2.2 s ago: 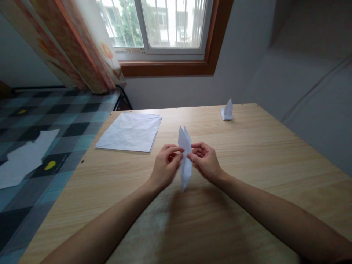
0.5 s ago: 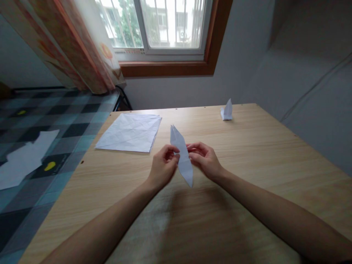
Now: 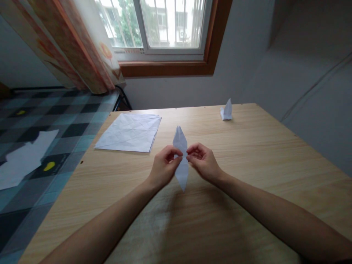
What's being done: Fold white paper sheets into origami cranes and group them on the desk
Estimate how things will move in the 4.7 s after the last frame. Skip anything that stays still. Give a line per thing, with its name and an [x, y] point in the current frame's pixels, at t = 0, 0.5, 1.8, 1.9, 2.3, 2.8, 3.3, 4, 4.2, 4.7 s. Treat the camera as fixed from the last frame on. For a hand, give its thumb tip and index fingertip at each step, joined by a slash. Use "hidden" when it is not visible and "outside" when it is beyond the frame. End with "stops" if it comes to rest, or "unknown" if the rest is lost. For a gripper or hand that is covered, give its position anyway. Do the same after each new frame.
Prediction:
white origami paper crane: [181, 158] [180, 156] [185, 146] [180, 148] [181, 148] [181, 146] [183, 151] [182, 163] stops
left hand: [181, 158]/[180, 157] [180, 157]/[180, 150] [189, 163]/[189, 161] [189, 163]/[189, 157] [188, 161]/[187, 154] [181, 157]/[178, 152] [186, 160]/[183, 161] [183, 154]/[178, 165] stops
right hand: [185, 158]/[189, 153] [185, 161]/[179, 152] [185, 156]/[190, 157] [182, 162]/[186, 158] [182, 166]/[187, 161] [184, 158]/[190, 156] [185, 158]/[190, 157] [189, 159]/[193, 150] [190, 160]/[194, 150] [190, 160]/[193, 157]

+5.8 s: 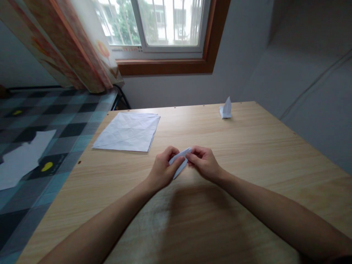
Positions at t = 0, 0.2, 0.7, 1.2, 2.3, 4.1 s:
white origami paper crane: [180, 161] [183, 153] [184, 158] [185, 155] [187, 141] [219, 111]
left hand: [184, 157]/[179, 158] [178, 155]/[174, 153] [191, 168]/[183, 166] [186, 162]/[185, 168] [165, 144]/[164, 150] [166, 145]/[166, 150]
right hand: [185, 155]/[190, 162] [190, 150]/[194, 157] [185, 169]/[188, 164] [188, 160]/[189, 162] [209, 135]/[211, 134] [227, 129]/[233, 127]

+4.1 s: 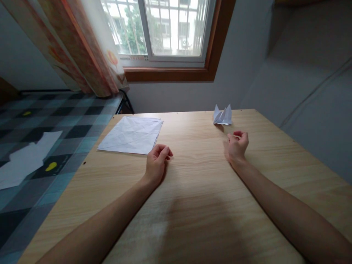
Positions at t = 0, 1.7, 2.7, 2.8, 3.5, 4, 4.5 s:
creased white square paper sheet: [133, 135] [162, 144] [192, 169] [192, 168] [190, 159] [191, 157] [201, 133]
left hand: [170, 148]/[169, 153] [173, 157]/[178, 151] [186, 176]/[178, 150] [183, 177]/[176, 150] [181, 170]/[169, 148] [182, 170]/[170, 148] [179, 166]/[165, 140]
right hand: [228, 135]/[234, 133] [227, 135]/[230, 134] [194, 169]/[192, 149] [199, 163]/[198, 145] [215, 138]/[218, 134] [215, 139]/[216, 137] [215, 140]/[216, 137]

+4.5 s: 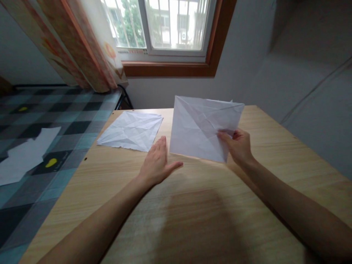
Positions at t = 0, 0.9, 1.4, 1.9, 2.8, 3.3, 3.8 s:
creased white square paper sheet: [202, 128] [192, 151] [187, 148] [187, 149] [183, 152] [180, 153] [178, 152]
left hand: [180, 162]/[166, 136] [164, 165]/[177, 156] [168, 152]/[155, 128] [183, 173]/[186, 154] [180, 164]/[176, 157] [176, 166]/[182, 166] [176, 166]/[186, 163]
right hand: [216, 135]/[217, 133] [210, 160]/[206, 155] [208, 147]/[215, 130] [192, 174]/[187, 153] [199, 171]/[193, 165] [196, 170]/[187, 159] [195, 165]/[190, 159]

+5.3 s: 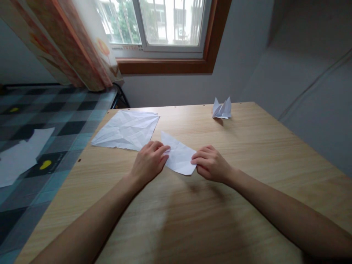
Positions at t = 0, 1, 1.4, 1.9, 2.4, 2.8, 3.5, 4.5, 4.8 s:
creased white square paper sheet: [178, 155] [178, 155] [179, 156] [179, 157] [189, 146] [187, 156] [187, 157] [189, 162] [186, 164]
left hand: [167, 155]/[170, 150] [175, 167]/[185, 156] [179, 166]/[177, 147] [178, 168]/[181, 150] [172, 158]/[179, 154] [182, 156]/[169, 137] [197, 181]/[182, 142] [172, 162]/[182, 145] [180, 175]/[186, 163]
right hand: [197, 165]/[194, 166] [195, 162]/[185, 159] [198, 163]/[194, 165] [198, 163]/[202, 168] [205, 145]/[209, 132] [190, 155]/[191, 161] [185, 168]/[186, 154] [198, 158]/[189, 153] [190, 182]/[186, 157]

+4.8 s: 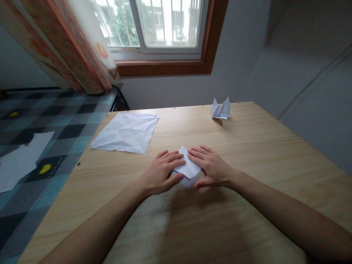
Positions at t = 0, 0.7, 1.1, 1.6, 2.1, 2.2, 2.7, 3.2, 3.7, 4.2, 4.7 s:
creased white square paper sheet: [186, 166] [188, 166] [185, 165] [190, 160] [186, 157] [186, 157] [184, 156] [183, 160] [181, 158] [181, 160] [182, 164]
left hand: [181, 177]/[187, 164] [184, 183]/[185, 167] [180, 175]/[183, 162] [183, 182]/[182, 157] [183, 175]/[179, 153] [183, 176]/[179, 154] [177, 163]/[176, 158] [181, 167]/[176, 169] [176, 161]/[176, 158] [176, 162]/[176, 159] [178, 164]/[182, 158]
right hand: [191, 183]/[187, 158] [197, 162]/[192, 147] [190, 176]/[184, 155] [196, 172]/[195, 146] [195, 166]/[193, 157] [195, 165]/[193, 159] [195, 166]/[194, 164] [192, 167]/[196, 168] [193, 166]/[186, 166] [195, 176]/[195, 182] [197, 165]/[186, 163]

